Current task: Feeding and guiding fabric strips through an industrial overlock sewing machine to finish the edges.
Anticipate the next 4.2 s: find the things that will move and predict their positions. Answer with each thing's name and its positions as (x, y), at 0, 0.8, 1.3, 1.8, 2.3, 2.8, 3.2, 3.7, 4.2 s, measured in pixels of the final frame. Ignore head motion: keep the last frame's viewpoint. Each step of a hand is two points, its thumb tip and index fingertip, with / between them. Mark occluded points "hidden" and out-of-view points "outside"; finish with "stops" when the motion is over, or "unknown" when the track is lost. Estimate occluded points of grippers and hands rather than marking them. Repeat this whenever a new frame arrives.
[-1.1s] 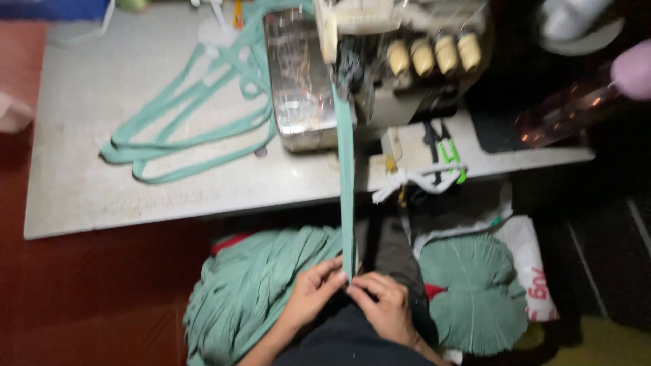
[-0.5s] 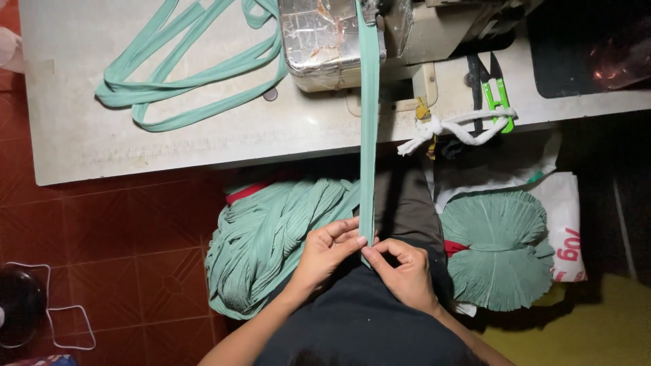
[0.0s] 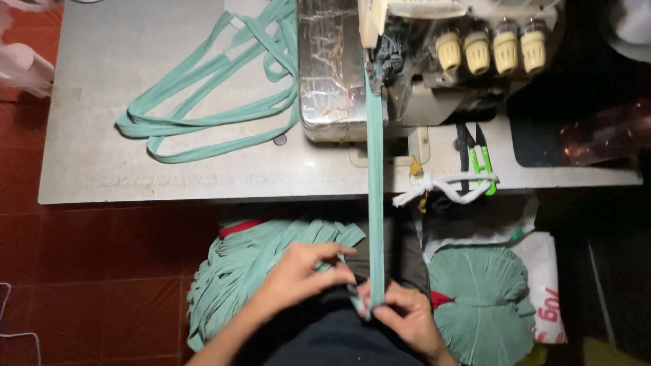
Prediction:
mint green fabric strip: (375, 183) (377, 157) (373, 121) (369, 116) (347, 46) (326, 39) (319, 34) (344, 46) hidden
bundle of mint green strips with red tie: (249, 280) (249, 280) (249, 280) (249, 280) (249, 280) (249, 280) (249, 280) (249, 280) (222, 269)
left hand: (353, 272)/(353, 242) (342, 127)/(364, 111) (341, 129)/(366, 109) (354, 127)/(374, 113) (356, 129)/(371, 117) (347, 119)/(365, 100) (363, 124)/(382, 93) (215, 216)/(205, 226) (213, 253)/(213, 255)
right hand: (370, 307)/(365, 308) (367, 242)/(368, 243) (366, 186)/(373, 186) (363, 168)/(367, 167) (370, 147)/(367, 148) (383, 101)/(380, 134) (400, 108)/(392, 146) (321, 257)/(335, 273) (301, 219)/(294, 242)

